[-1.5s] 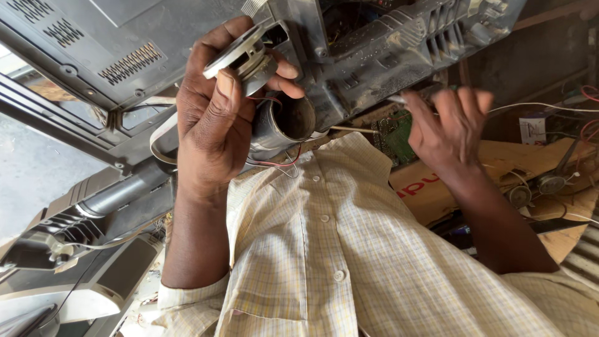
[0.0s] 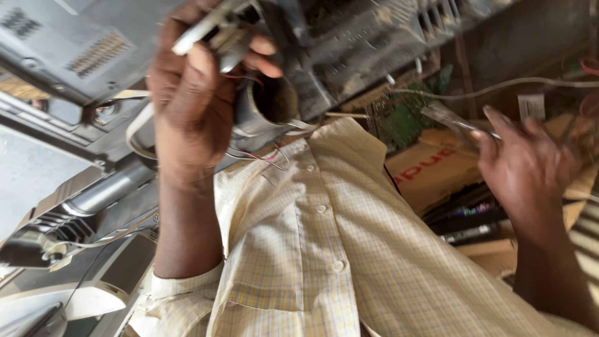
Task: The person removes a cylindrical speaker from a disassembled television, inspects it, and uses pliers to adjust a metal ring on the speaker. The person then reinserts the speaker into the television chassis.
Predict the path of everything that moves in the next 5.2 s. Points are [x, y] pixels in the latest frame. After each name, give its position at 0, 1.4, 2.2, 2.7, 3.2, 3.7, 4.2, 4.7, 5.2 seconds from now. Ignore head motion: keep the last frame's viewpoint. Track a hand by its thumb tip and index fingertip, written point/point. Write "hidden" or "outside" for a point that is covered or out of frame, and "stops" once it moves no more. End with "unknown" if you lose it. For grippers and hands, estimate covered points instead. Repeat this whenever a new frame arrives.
small round speaker with metal rim: [222, 33] [253, 61] [287, 79] [290, 70] [288, 77] [290, 82] [290, 90] [277, 82] [278, 83]
metal combination pliers: [461, 123] [380, 124] [358, 144] [358, 134] [354, 136] [350, 138] [353, 142] [361, 141] [343, 138]
left hand: [194, 52]/[218, 19] [254, 97]/[268, 27] [297, 103]/[287, 48] [299, 100]/[291, 43] [302, 98]/[293, 47] [308, 107]/[294, 62] [303, 113]/[296, 67] [288, 115]/[284, 61] [288, 117]/[291, 67]
right hand: [484, 133]/[497, 114] [388, 166]/[365, 145] [377, 179]/[351, 145] [376, 171]/[354, 139] [369, 168]/[354, 159] [356, 169]/[343, 175] [359, 172]/[355, 186] [371, 172]/[351, 158] [355, 170]/[339, 167]

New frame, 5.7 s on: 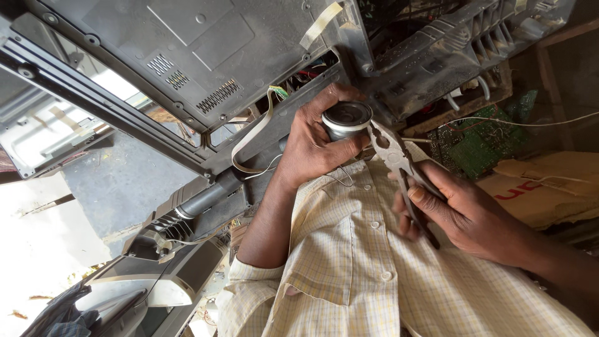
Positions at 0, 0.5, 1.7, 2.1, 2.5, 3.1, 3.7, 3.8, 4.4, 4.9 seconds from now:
small round speaker with metal rim: [346, 117] [344, 114] [345, 105] [344, 107] [348, 106] [346, 109] [339, 114] [342, 110] [337, 115] [344, 114]
left hand: [363, 140]/[363, 109] [363, 136]/[363, 105] [353, 137]/[358, 98] [356, 138]/[361, 96] [356, 134]/[366, 96] [363, 137]/[365, 104] [356, 139]/[360, 107] [359, 138]/[363, 101] [353, 141]/[357, 104] [359, 142]/[365, 103]
right hand: [415, 193]/[396, 192] [401, 183]/[397, 200] [406, 185]/[386, 175] [406, 185]/[386, 178] [414, 181]/[397, 179] [406, 183]/[390, 181] [395, 182]/[398, 199] [400, 179]/[402, 199] [402, 193]/[387, 184] [405, 193]/[389, 186]

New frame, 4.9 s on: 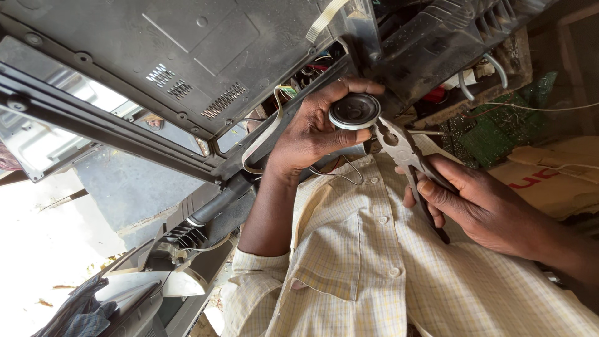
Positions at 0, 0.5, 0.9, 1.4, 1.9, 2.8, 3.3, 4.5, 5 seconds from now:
small round speaker with metal rim: [355, 110] [364, 140] [348, 119] [346, 103] [353, 110] [348, 112] [355, 132] [350, 137] [361, 143]
metal combination pliers: [410, 160] [417, 189] [403, 162] [424, 167] [419, 161] [404, 158] [405, 176] [436, 177] [423, 187]
left hand: [371, 139]/[377, 97] [374, 163]/[390, 131] [365, 138]/[379, 108] [363, 130]/[363, 87] [368, 133]/[377, 95] [367, 134]/[375, 98] [373, 153]/[385, 124] [369, 174]/[382, 116] [383, 175]/[395, 125]
right hand: [419, 190]/[402, 182] [417, 212]/[407, 208] [408, 185]/[408, 197] [436, 195]/[409, 178] [430, 197]/[413, 185] [414, 188]/[408, 188] [406, 196]/[398, 205] [449, 215]/[430, 198] [440, 227]/[424, 222]

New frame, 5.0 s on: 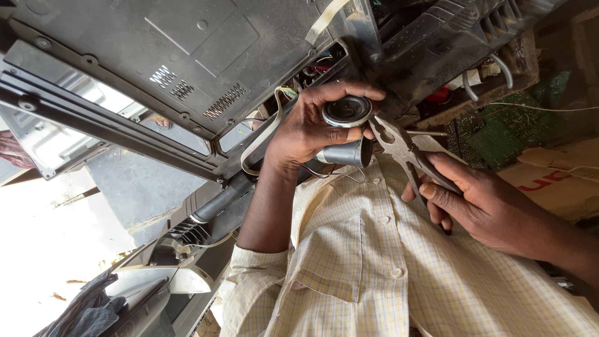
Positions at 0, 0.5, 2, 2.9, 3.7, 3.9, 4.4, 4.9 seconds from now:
small round speaker with metal rim: [347, 110] [338, 74] [340, 85] [347, 75] [355, 82] [362, 99] [359, 81] [367, 102]
metal combination pliers: [408, 156] [393, 122] [390, 129] [457, 118] hidden hidden hidden hidden
black cylindrical speaker tube: [341, 153] [341, 153] [341, 153] [341, 153] [341, 153] [341, 153] [319, 128] [323, 131]
left hand: [368, 139]/[376, 93] [355, 98]/[362, 58] [357, 108]/[365, 79] [360, 93]/[368, 56] [366, 102]/[355, 42] [380, 132]/[356, 51] [377, 129]/[319, 32] [342, 143]/[323, 89]
right hand: [423, 191]/[410, 189] [410, 151]/[401, 154] [398, 152]/[391, 161] [475, 142]/[464, 140] [407, 92]/[411, 64] [382, 111]/[373, 77] [375, 88]/[377, 83] [386, 108]/[389, 78]

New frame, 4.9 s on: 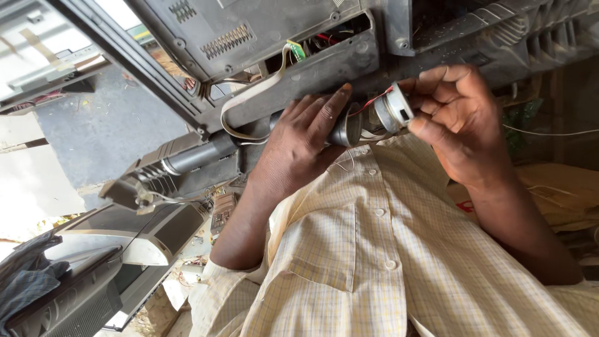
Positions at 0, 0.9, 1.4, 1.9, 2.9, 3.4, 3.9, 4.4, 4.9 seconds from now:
small round speaker with metal rim: [393, 109] [385, 107] [393, 113] [384, 118] [387, 115] [391, 120] [396, 126] [407, 130] [414, 134]
black cylindrical speaker tube: [323, 125] [341, 117] [341, 117] [340, 118] [344, 119] [342, 123] [347, 134] [391, 145] [395, 151]
left hand: [350, 149]/[344, 83] [371, 147]/[356, 79] [364, 142]/[364, 85] [369, 140]/[359, 88] [360, 131]/[354, 93] [368, 141]/[366, 118] [376, 143]/[370, 117] [392, 182]/[375, 109] [393, 182]/[382, 113]
right hand: [415, 121]/[425, 86] [392, 131]/[415, 87] [403, 139]/[435, 91] [383, 151]/[411, 92] [394, 143]/[416, 76] [395, 147]/[402, 92] [384, 153]/[401, 96] [414, 157]/[408, 101] [423, 159]/[413, 107]

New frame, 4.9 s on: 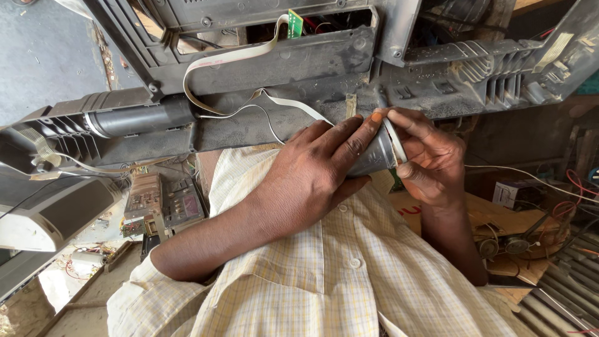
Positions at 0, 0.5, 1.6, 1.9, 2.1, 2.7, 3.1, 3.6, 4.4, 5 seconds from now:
small round speaker with metal rim: [395, 141] [384, 144] [361, 122] [359, 125] [354, 127] [348, 144] [348, 140] [340, 153] [356, 137] [356, 132]
black cylindrical speaker tube: [360, 155] [352, 156] [339, 160] [339, 165] [337, 167] [334, 182] [334, 182] [328, 194] [341, 185] [343, 181]
left hand: [366, 184]/[374, 114] [358, 184]/[367, 113] [354, 167]/[351, 104] [350, 154]/[351, 102] [347, 153]/[348, 120] [343, 169]/[340, 141] [345, 165]/[344, 141] [335, 174]/[337, 155] [356, 164]/[353, 126] [347, 158]/[352, 135]
right hand: [398, 166]/[395, 115] [390, 171]/[387, 122] [368, 153]/[379, 120] [360, 154]/[374, 123] [358, 154]/[374, 128] [355, 166]/[364, 151] [349, 169]/[365, 142] [343, 175]/[356, 159] [363, 165]/[375, 136] [352, 171]/[372, 137]

